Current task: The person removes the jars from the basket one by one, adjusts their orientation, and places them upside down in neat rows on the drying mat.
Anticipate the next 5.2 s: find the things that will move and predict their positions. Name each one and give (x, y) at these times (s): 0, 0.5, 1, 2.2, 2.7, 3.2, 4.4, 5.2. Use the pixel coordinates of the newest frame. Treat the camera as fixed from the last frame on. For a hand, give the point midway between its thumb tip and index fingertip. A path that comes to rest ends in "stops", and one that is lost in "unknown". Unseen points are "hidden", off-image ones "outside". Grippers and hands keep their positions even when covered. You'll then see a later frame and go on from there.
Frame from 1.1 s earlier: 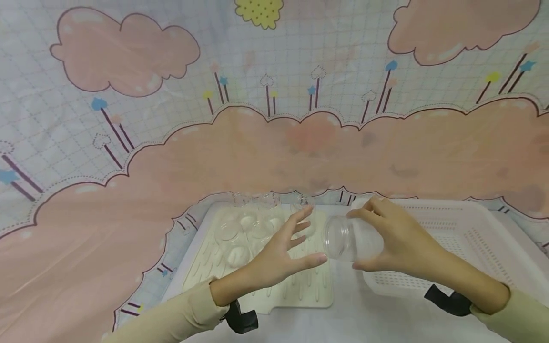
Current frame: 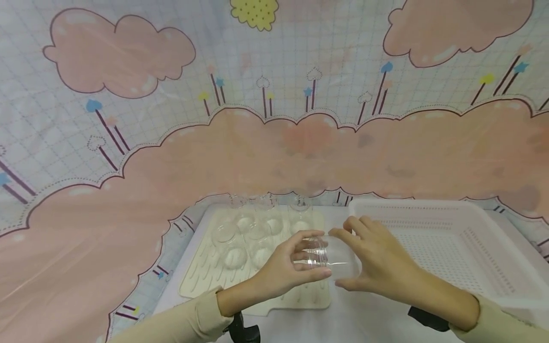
clear plastic jar: (336, 256) (341, 246) (341, 240) (337, 238) (338, 237) (339, 234) (316, 222) (312, 233)
left hand: (321, 250) (314, 242) (313, 238) (309, 236) (308, 233) (288, 226) (206, 234) (212, 254)
right hand: (328, 259) (339, 235) (358, 230) (336, 233) (337, 231) (339, 229) (314, 216) (305, 219)

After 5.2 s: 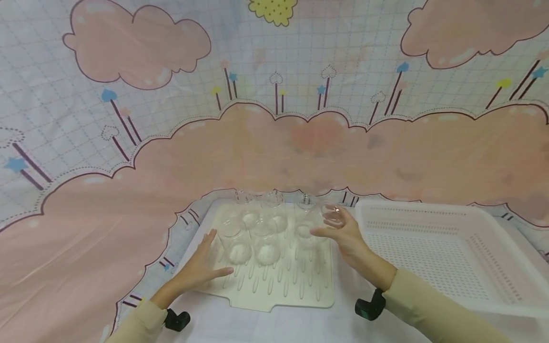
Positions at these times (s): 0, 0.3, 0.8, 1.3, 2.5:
clear plastic jar: (320, 232) (318, 233) (312, 235) (307, 237) (300, 240)
left hand: (218, 249) (219, 253) (220, 261) unknown
right hand: (313, 218) (309, 220) (304, 226) (299, 232) (291, 235)

